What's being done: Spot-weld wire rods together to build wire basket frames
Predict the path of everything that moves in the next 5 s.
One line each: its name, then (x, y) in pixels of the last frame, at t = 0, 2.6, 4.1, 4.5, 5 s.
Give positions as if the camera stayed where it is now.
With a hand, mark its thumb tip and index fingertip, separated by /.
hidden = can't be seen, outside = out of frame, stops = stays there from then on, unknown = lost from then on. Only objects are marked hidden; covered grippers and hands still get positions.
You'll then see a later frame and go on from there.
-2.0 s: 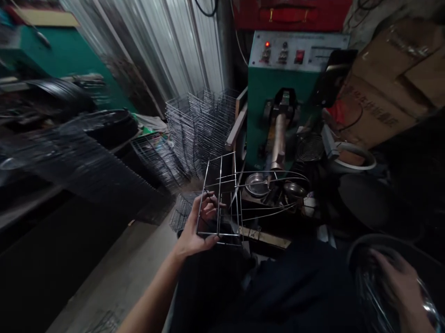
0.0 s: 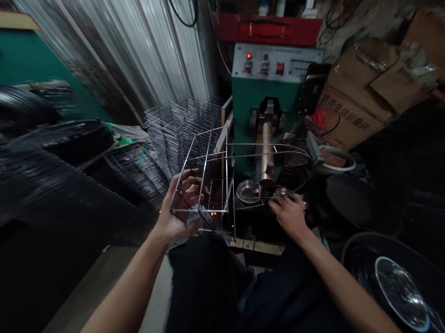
rectangular wire basket frame: hidden hidden hidden (236, 237) (240, 226)
U-shaped wire rod: hidden hidden outside (308, 226) (295, 216)
right hand: (276, 204)/(269, 204) outside outside (314, 221)/(325, 234) (300, 209)/(312, 220)

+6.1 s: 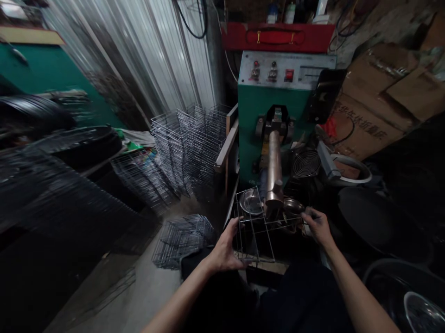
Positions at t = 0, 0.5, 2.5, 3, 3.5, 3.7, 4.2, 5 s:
rectangular wire basket frame: (254, 226) (255, 223) hidden hidden (250, 241) (247, 244) (251, 247) (256, 240)
U-shaped wire rod: hidden hidden hidden hidden outside (363, 228) (296, 229) (294, 219)
right hand: (301, 214)/(310, 222) (301, 211)/(310, 219) outside outside outside (376, 227)/(374, 241) (294, 225)/(306, 234) (295, 216)/(307, 224)

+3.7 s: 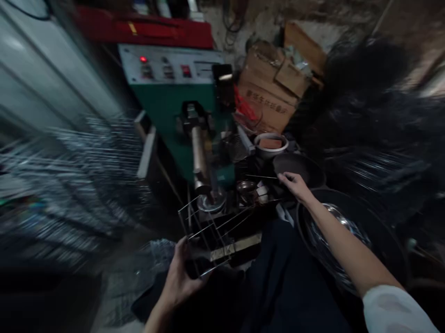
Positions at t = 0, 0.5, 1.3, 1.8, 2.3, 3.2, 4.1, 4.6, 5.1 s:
rectangular wire basket frame: (203, 236) (207, 236) (209, 228) (207, 223) (205, 248) (205, 254) (209, 227) (209, 223) (212, 223)
U-shaped wire rod: (275, 179) (239, 202) (237, 196) (236, 193) (248, 199) (246, 213) (232, 197) (233, 195) (241, 194)
left hand: (208, 264)/(192, 235) (209, 275)/(192, 237) (211, 259)/(192, 227) (211, 253)/(193, 223) (198, 266)/(181, 237) (211, 299)/(181, 246) (217, 257)/(187, 218) (217, 254)/(187, 213) (215, 256)/(189, 217)
right hand: (279, 175)/(284, 185) (235, 200)/(248, 202) (234, 193)/(248, 195) (234, 191)/(248, 193) (251, 197)/(254, 200) (244, 214)/(250, 213) (232, 194)/(242, 198) (233, 193)/(243, 196) (244, 197)/(245, 197)

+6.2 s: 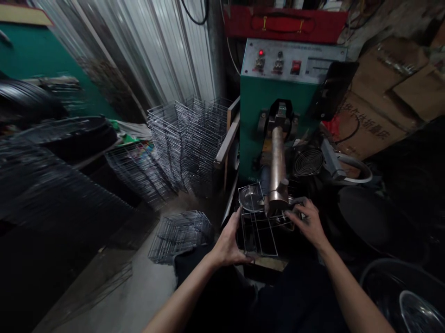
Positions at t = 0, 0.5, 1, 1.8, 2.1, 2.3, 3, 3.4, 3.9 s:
rectangular wire basket frame: (258, 222) (257, 229) outside outside outside outside outside outside outside
left hand: (255, 259)/(241, 205) (257, 273)/(241, 214) outside (251, 243)/(250, 248) (251, 229)/(251, 234) (252, 224)/(251, 228) (251, 220)/(252, 225) (252, 220)/(254, 224) (253, 219)/(255, 221)
right hand: (287, 212)/(293, 217) (309, 220)/(309, 212) (322, 267)/(311, 258) (291, 251)/(286, 244) (289, 237)/(288, 240) (289, 231)/(288, 234) (288, 225)/(287, 229) stops

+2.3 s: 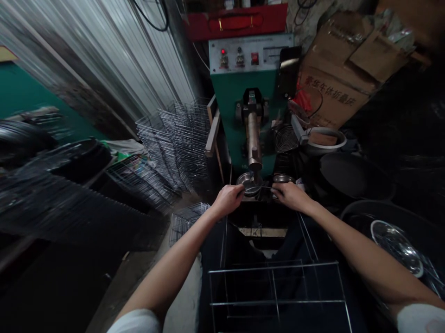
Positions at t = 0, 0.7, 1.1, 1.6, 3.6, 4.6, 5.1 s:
rectangular wire basket frame: (277, 289) (280, 283) (282, 282) (284, 268) (239, 216) (226, 211) (225, 207)
left hand: (243, 192)/(243, 196) (242, 190)/(244, 194) (243, 189)/(245, 192) (244, 189)/(246, 191) (245, 242)/(229, 216) (226, 238)/(218, 211) (225, 233)/(217, 208)

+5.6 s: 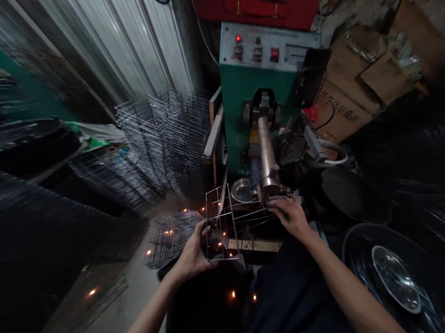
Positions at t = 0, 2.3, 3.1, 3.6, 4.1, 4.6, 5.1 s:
rectangular wire basket frame: (222, 223) (205, 222) (203, 202) (200, 200) (205, 183) (201, 179) (204, 186)
left hand: (219, 257)/(212, 223) (208, 289)/(192, 227) (204, 271)/(183, 204) (203, 260)/(185, 202) (204, 242)/(192, 185) (203, 231)/(193, 180) (203, 244)/(190, 188)
right hand: (271, 208)/(268, 207) (276, 223)/(264, 220) (273, 213)/(261, 211) (276, 210)/(267, 208) (278, 206)/(269, 206) (276, 201)/(267, 201) (278, 205)/(270, 205)

